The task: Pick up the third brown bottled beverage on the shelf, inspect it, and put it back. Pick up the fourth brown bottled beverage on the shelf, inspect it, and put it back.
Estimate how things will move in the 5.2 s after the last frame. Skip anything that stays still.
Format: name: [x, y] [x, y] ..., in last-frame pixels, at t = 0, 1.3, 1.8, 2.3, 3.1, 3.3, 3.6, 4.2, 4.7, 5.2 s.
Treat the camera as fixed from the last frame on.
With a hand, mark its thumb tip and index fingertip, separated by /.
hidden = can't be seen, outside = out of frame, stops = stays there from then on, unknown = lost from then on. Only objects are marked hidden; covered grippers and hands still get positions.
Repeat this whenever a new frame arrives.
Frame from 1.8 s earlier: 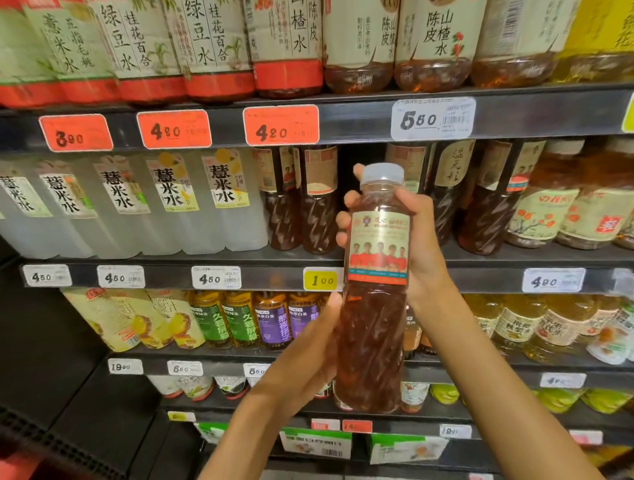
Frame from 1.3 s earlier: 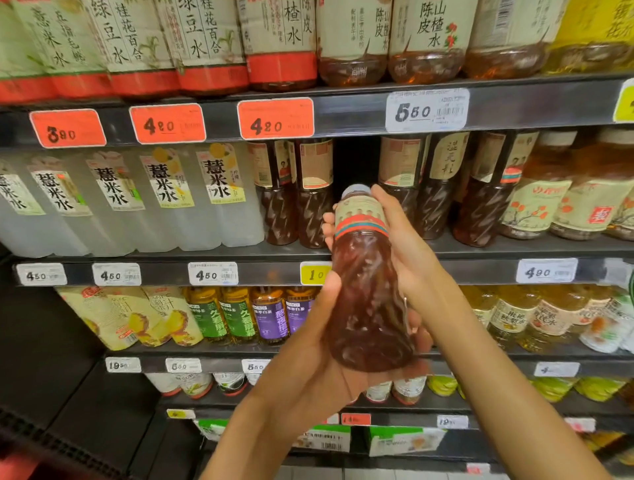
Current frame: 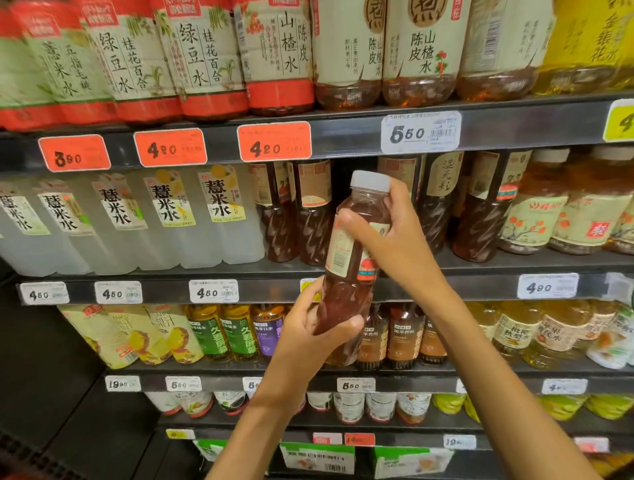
brown drink bottle with white cap: [353, 267] [341, 189] [350, 187] [352, 197] stops
brown drink bottle with white cap: [401, 178] [401, 178] [401, 178] [401, 178] [398, 204] [396, 214] [386, 248] [376, 297] [357, 304] [377, 316]
left hand: [368, 321]/[350, 276] [354, 247]/[332, 218] [355, 258]/[331, 218] [349, 258]/[338, 231] [389, 261]/[368, 226] [399, 273]/[360, 231] [394, 297]/[389, 279] [389, 324]/[395, 307] [345, 302]/[384, 311] [354, 292]/[424, 322]
right hand: [337, 218]/[361, 181] [338, 177]/[367, 161] [344, 213]/[371, 172] [389, 187]/[415, 176] [387, 168]/[409, 143] [395, 175]/[409, 156] [414, 182]/[404, 174] [368, 184]/[349, 196] [370, 156]/[353, 175] [388, 147]/[371, 171]

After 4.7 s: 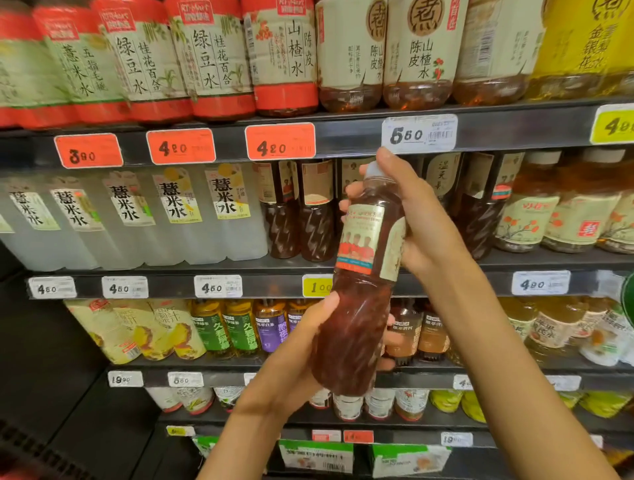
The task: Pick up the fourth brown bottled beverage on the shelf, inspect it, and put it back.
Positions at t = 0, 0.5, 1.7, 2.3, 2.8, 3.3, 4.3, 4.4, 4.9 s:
brown drink bottle with white cap: [363, 277] [378, 281] [396, 290] [379, 253] [368, 262] [380, 239] [373, 253] [379, 250] [370, 258]
left hand: [347, 292]/[384, 302] [356, 282]/[421, 312] [394, 299]/[414, 306] [384, 321]/[364, 277] [387, 298]/[357, 246] [390, 311]/[378, 258] [359, 266]/[402, 294] [364, 262]/[415, 291] [371, 270]/[398, 284]
right hand: [372, 155]/[355, 173] [389, 146]/[373, 169] [394, 161]/[380, 172] [375, 230]/[360, 187] [345, 273]/[338, 227] [374, 171]/[369, 164] [401, 150]/[358, 164] [403, 143]/[352, 160] [372, 164]/[353, 179]

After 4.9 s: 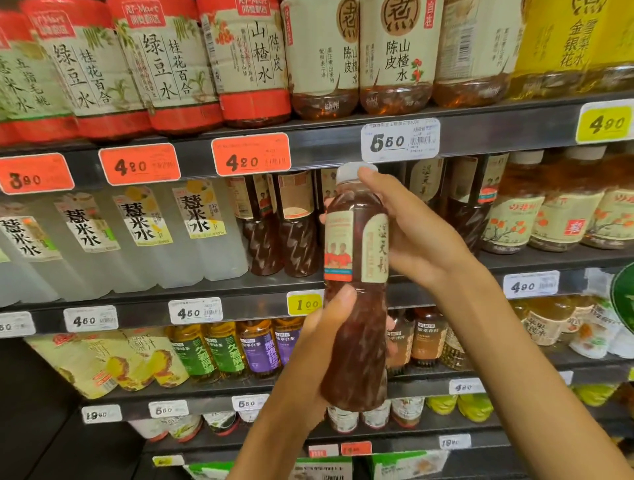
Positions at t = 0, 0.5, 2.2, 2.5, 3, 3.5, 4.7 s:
brown drink bottle with white cap: [356, 285] [368, 286] [367, 300] [363, 287] [353, 262] [355, 261] [368, 282]
left hand: [358, 294]/[388, 301] [347, 290]/[382, 297] [380, 283]/[423, 296] [389, 317]/[379, 306] [371, 323]/[352, 280] [370, 308]/[353, 258] [341, 281]/[401, 313]
right hand: [352, 176]/[333, 192] [359, 182]/[345, 183] [351, 187]/[341, 202] [358, 170]/[351, 176] [330, 277]/[321, 207] [321, 293]/[325, 221] [367, 155]/[342, 175]

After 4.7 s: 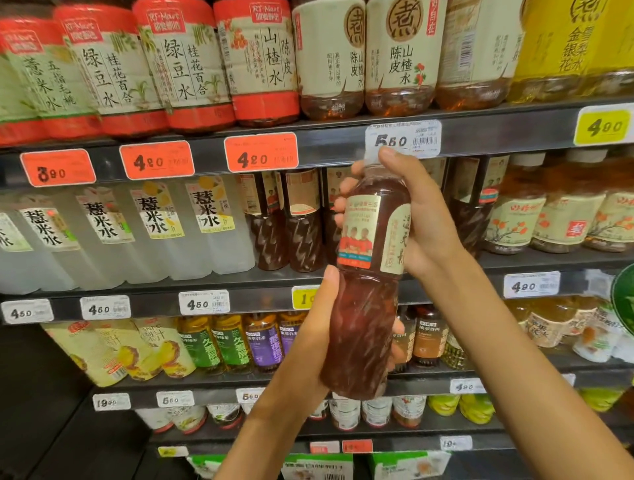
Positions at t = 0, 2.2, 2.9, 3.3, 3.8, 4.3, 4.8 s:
brown drink bottle with white cap: [369, 274] [372, 285] [373, 225] [376, 255] [391, 278] [378, 264] [368, 270]
left hand: [344, 272]/[401, 305] [392, 293]/[416, 293] [391, 296]/[363, 253] [382, 304]/[360, 256] [406, 348]/[398, 292] [382, 304]/[398, 301] [372, 289]/[389, 284]
right hand: [370, 153]/[346, 172] [355, 188]/[347, 202] [367, 214]/[363, 166] [357, 279]/[354, 208] [369, 181]/[349, 178] [390, 145]/[360, 156] [360, 148]/[346, 167]

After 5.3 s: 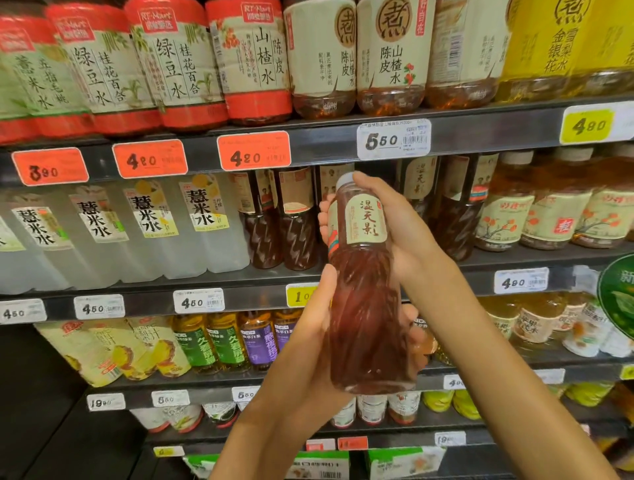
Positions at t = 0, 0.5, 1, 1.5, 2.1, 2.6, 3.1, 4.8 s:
brown drink bottle with white cap: [365, 280] [361, 279] [354, 251] [345, 266] [354, 264] [364, 265] [370, 279] [360, 292]
left hand: [344, 262]/[415, 300] [370, 292]/[398, 289] [381, 314]/[366, 284] [354, 299]/[333, 252] [363, 317]/[353, 268] [385, 329]/[377, 288] [354, 283]/[401, 305] [319, 266]/[363, 259]
right hand: [346, 178]/[325, 196] [325, 198]/[320, 211] [341, 156]/[332, 162] unknown

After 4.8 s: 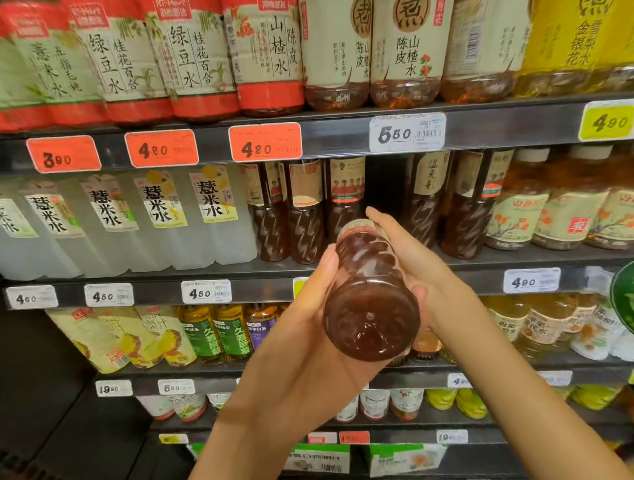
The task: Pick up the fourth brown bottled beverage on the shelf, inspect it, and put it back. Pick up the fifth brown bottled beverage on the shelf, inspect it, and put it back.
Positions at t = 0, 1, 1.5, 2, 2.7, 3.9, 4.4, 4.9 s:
brown drink bottle with white cap: [369, 287] [384, 230] [377, 250] [390, 271] [389, 215] [384, 203] stops
left hand: [329, 259]/[373, 253] [392, 333]/[378, 272] [377, 325]/[368, 272] [414, 328]/[391, 283] [403, 246]/[371, 205] [394, 230]/[357, 210] unknown
right hand: [360, 210]/[342, 239] [390, 173]/[351, 149] [371, 238]/[340, 185] [371, 225]/[384, 195] [378, 161]/[390, 142] [428, 178]/[444, 173] unknown

